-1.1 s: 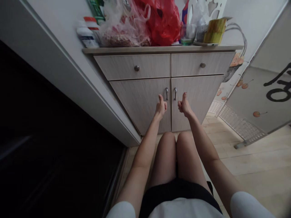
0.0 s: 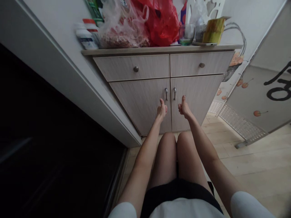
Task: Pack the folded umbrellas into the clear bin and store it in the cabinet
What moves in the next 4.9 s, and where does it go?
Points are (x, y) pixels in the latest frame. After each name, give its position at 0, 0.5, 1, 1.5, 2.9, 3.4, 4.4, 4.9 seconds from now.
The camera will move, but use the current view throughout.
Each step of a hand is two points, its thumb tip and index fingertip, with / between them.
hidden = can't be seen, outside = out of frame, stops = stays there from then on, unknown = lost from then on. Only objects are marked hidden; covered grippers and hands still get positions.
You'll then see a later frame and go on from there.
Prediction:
left cabinet door: (144, 106) (144, 106) (145, 109) (135, 117) (96, 127) stops
right cabinet door: (194, 102) (193, 102) (195, 105) (207, 108) (239, 114) stops
clear plastic bin: hidden hidden hidden (179, 93) (179, 93) (179, 93) (181, 101) (178, 120)
left hand: (161, 99)/(166, 111) (168, 94)/(167, 93) (165, 102)/(165, 102) (139, 126)/(139, 125) (134, 115)/(132, 111) (168, 96)/(169, 98) (165, 107)/(166, 110) (159, 130)/(162, 131)
right hand: (184, 95)/(180, 108) (174, 92)/(174, 92) (178, 98)/(177, 99) (206, 116)/(204, 114) unknown

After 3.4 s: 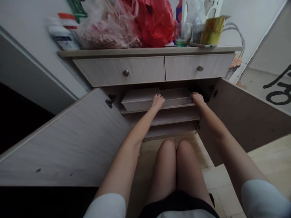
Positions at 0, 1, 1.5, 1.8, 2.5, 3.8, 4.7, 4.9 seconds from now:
clear plastic bin: (176, 97) (179, 108) (175, 130) (174, 135) stops
navy blue folded umbrella: (193, 97) (193, 97) (193, 97) (193, 97) (191, 96) (175, 122) (170, 129) (172, 127)
left hand: (165, 101)/(165, 103) (161, 115)/(162, 118) (155, 142)/(158, 142) (153, 146)/(157, 148) (153, 146)/(157, 145) (155, 144)/(154, 136) stops
right hand: (192, 98)/(190, 98) (201, 112)/(197, 113) (200, 136)/(197, 138) (198, 140)/(196, 142) (191, 99)/(193, 98) (189, 121)/(188, 117) (182, 126)/(182, 125) (188, 106)/(189, 103)

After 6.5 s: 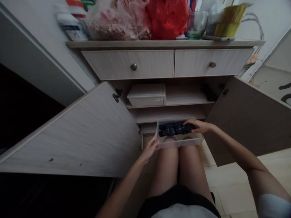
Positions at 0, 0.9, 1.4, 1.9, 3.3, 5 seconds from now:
dark plaid folded umbrella: (209, 93) (207, 90) (206, 91) (191, 102) (179, 137) (181, 139)
left hand: (159, 140)/(158, 132) (159, 139)/(158, 132) (159, 139)/(158, 133) (159, 140)/(157, 132) (160, 140)/(158, 132) (132, 93)/(130, 95)
right hand: (191, 131)/(183, 126) (204, 99)/(206, 94) (205, 98)/(208, 96) (201, 107)/(199, 102) (193, 138)/(186, 135) (197, 127)/(191, 126)

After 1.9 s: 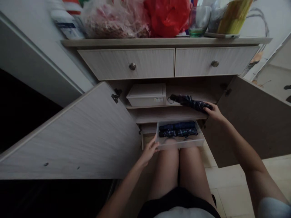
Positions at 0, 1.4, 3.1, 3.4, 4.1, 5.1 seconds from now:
clear plastic bin: (180, 135) (180, 135) (180, 134) (181, 134) (181, 134) (202, 124)
white box casing: (147, 95) (147, 95) (147, 95) (148, 95) (148, 97) (147, 113)
navy blue folded umbrella: (177, 126) (177, 126) (177, 126) (177, 126) (177, 126) (203, 116)
blue plaid folded umbrella: (178, 133) (178, 133) (178, 133) (178, 133) (178, 133) (202, 123)
dark plaid folded umbrella: (192, 103) (180, 139) (181, 140) (181, 140) (181, 140) (202, 129)
left hand: (159, 142)/(158, 133) (160, 141)/(158, 133) (132, 93)/(130, 95) (132, 96)/(129, 96) (132, 96)/(134, 100) (125, 118)/(127, 118)
right hand: (203, 108)/(200, 103) (195, 140)/(187, 136) (198, 128)/(192, 127) (199, 128)/(193, 127) (199, 128)/(193, 127) (221, 125)/(218, 127)

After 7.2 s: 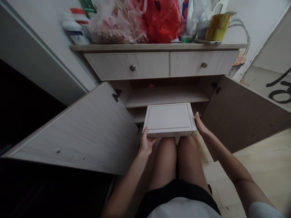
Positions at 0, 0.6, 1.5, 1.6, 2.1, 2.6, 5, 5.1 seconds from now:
left cabinet door: (87, 131) (87, 131) (87, 131) (87, 131) (87, 131) (87, 131) (105, 129) (117, 126)
right cabinet door: (243, 116) (243, 116) (243, 116) (243, 116) (243, 116) (243, 116) hidden (222, 117)
white box casing: (170, 119) (169, 102) (167, 95) (168, 94) (168, 92) (168, 90) stops
left hand: (147, 128)/(149, 126) (154, 107)/(154, 110) (158, 101)/(154, 97) (161, 104)/(159, 98) (163, 101)/(160, 93) (164, 96)/(161, 88) (88, 152)/(87, 143) (106, 146)/(105, 138)
right hand: (195, 113)/(184, 116) (186, 100)/(185, 100) (181, 95)/(182, 90) (177, 102)/(175, 96) (175, 101)/(175, 93) (174, 95)/(174, 89) unknown

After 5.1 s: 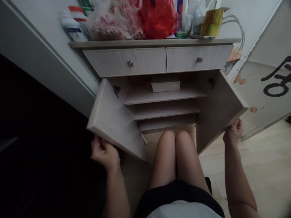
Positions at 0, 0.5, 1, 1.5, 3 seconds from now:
left cabinet door: (116, 120) (141, 106) (140, 103) (140, 100) (139, 102)
right cabinet door: (218, 110) (195, 101) (192, 98) stops
left hand: (106, 137)/(104, 130) (158, 105)/(157, 101) (165, 94)/(164, 93) (165, 90)/(165, 91) (154, 101)/(156, 94)
right hand: (238, 119)/(232, 118) (185, 102)/(182, 102) (173, 92)/(173, 93) (172, 89)/(171, 90) (180, 101)/(181, 91)

